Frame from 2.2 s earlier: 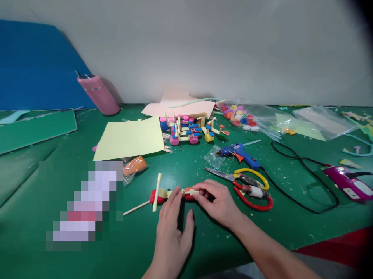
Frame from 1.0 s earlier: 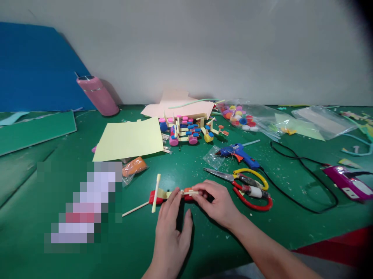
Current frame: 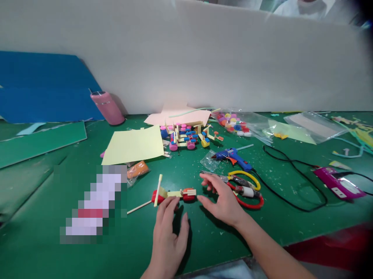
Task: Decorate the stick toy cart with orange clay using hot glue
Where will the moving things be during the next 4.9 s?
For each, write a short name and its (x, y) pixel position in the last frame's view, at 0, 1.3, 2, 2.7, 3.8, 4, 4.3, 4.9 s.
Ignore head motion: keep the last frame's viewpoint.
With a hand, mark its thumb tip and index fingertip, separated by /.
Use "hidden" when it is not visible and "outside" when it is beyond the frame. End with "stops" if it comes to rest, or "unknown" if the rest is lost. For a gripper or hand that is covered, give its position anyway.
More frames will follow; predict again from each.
clear zip bag of orange clay: (138, 170) (138, 170) (142, 168) (142, 169) (145, 185) (147, 183) (147, 185) (146, 189)
thin wooden stick: (139, 207) (147, 194) (166, 165) (166, 165) (166, 165) (166, 165) (168, 164) (165, 158)
stick toy cart with red wheels: (174, 195) (180, 187) stops
scissors with red and yellow handles: (236, 182) (236, 182) (236, 182) (231, 181) (230, 177) stops
small black and white bottle: (246, 191) (246, 191) (246, 191) (247, 191) (241, 184) stops
left hand: (183, 215)/(182, 200) (143, 198)/(143, 204) (141, 167)/(141, 165) (139, 176)/(140, 169) (143, 194)/(143, 185) (147, 183)/(148, 177) (163, 168)/(162, 168) (155, 165)/(155, 165)
right hand: (202, 197)/(200, 176) (218, 193)/(215, 183) (219, 192)/(216, 184) (239, 192)/(239, 182) (244, 175)/(241, 169) (242, 164)/(243, 157) (240, 161)/(240, 157) (239, 156)/(240, 154)

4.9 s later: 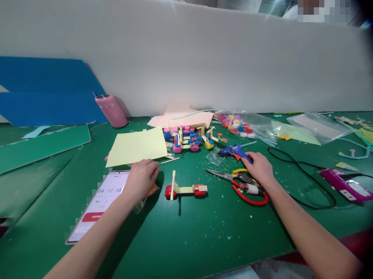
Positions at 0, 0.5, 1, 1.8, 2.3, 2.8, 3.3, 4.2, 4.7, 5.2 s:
clear zip bag of orange clay: (151, 191) (146, 191) (145, 189) (204, 213) (203, 215) (198, 218) (195, 223) (195, 229) (202, 245) (202, 244)
left hand: (160, 167)/(160, 168) (150, 202)/(144, 181) (144, 199)/(141, 186) (202, 225)/(201, 211) (198, 213)/(200, 208) (209, 222)/(211, 212) (209, 223)/(212, 216) (205, 225)/(208, 235) (205, 224)/(204, 246) (204, 222)/(202, 244)
right hand: (243, 158)/(245, 156) (248, 157)/(249, 154) (249, 155)/(251, 146) (213, 206)/(211, 203) (208, 218)/(208, 216) (218, 213)/(210, 201) (213, 215)/(206, 211) (211, 222)/(211, 222) (208, 222)/(211, 231) (207, 223)/(211, 232)

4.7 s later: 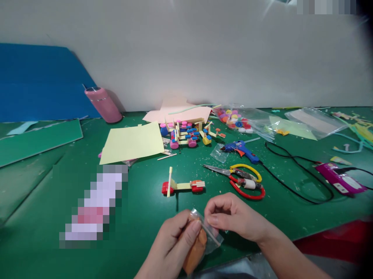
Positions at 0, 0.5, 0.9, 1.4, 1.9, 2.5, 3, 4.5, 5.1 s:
clear zip bag of orange clay: (199, 242) (199, 241) (195, 209) (191, 209) (190, 208) (199, 212) (198, 224) (194, 226) (195, 224)
left hand: (203, 221)/(201, 243) (201, 219)/(200, 241) (199, 226)/(193, 234) (197, 226)/(200, 235) (195, 227)/(199, 238) (188, 219)/(187, 239) (206, 233)/(204, 214) (197, 230)/(205, 222) (193, 232)/(200, 221)
right hand: (205, 220)/(208, 228) (205, 221)/(208, 229) (203, 214)/(207, 226) (201, 220)/(205, 230) (201, 224)/(204, 228) (207, 216)/(214, 217) (208, 222)/(213, 213) (203, 237)/(194, 217) (205, 221)/(202, 219)

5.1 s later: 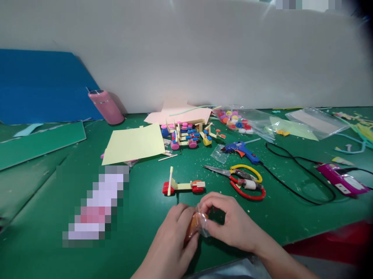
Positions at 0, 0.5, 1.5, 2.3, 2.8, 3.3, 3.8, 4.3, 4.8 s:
clear zip bag of orange clay: (196, 224) (195, 225) (190, 226) (191, 225) (188, 219) (190, 222) (188, 225) (189, 223) (189, 216)
small lump of orange clay: hidden hidden (207, 221) (207, 218) (209, 213) (211, 218) (208, 220) (209, 218) (207, 216)
left hand: (194, 232)/(201, 221) (192, 235)/(198, 208) (191, 233)/(195, 212) (191, 229)/(193, 206) (188, 218)/(187, 209) (190, 222)/(190, 213) (194, 223)/(192, 217) (198, 215)/(192, 211) (190, 204)/(187, 211)
right hand: (205, 221)/(202, 219) (205, 231)/(198, 223) (202, 235)/(193, 216) (206, 228)/(194, 222) (212, 226)/(204, 208) (209, 235)/(199, 216) (207, 234)/(195, 221) (201, 227)/(194, 219) (200, 230)/(191, 214)

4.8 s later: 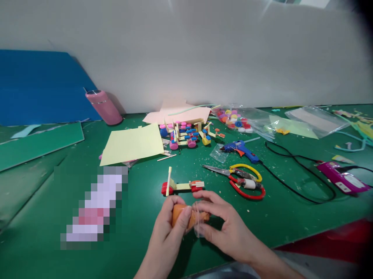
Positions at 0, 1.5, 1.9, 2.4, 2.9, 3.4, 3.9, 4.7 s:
clear zip bag of orange clay: (187, 217) (191, 220) (188, 218) (184, 219) (183, 217) (190, 214) (196, 226) (196, 222)
small lump of orange clay: (205, 216) (215, 220) (212, 221) (215, 214) (221, 197) (225, 206) (222, 210) (220, 208)
left hand: (189, 205)/(186, 212) (192, 205)/(191, 218) (196, 207)/(190, 215) (183, 203)/(182, 210) (181, 212)/(179, 213) (193, 214)/(185, 212) (202, 222)/(202, 209) (194, 213)/(196, 214)
right hand: (198, 231)/(190, 215) (203, 227)/(198, 220) (200, 229)/(194, 223) (212, 215)/(211, 217) (221, 194)/(213, 190) (224, 201)/(218, 202) (206, 209)/(203, 189) (203, 212)/(204, 182)

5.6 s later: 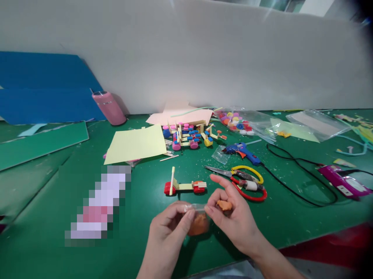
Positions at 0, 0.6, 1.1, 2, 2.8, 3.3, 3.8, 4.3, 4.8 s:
clear zip bag of orange clay: (198, 220) (198, 216) (199, 214) (200, 217) (194, 214) (192, 220) (148, 179) (153, 170) (153, 170)
small lump of orange clay: (224, 205) (221, 205) (221, 204) (223, 203) (224, 205) (218, 204) (226, 194) (222, 191) (209, 196)
left hand: (195, 213)/(195, 214) (198, 213)/(202, 213) (196, 213)/(203, 211) (194, 211)/(200, 214) (196, 206)/(196, 208) (191, 206)/(197, 207) (146, 165)/(149, 167) (196, 210)/(199, 207) (209, 200)/(208, 201)
right hand: (206, 206)/(210, 179) (203, 208)/(208, 177) (203, 204)/(206, 176) (204, 205)/(210, 178) (204, 203)/(208, 180) (202, 203)/(204, 177) (226, 182)/(220, 180) (226, 175)/(217, 176) (217, 205)/(208, 177)

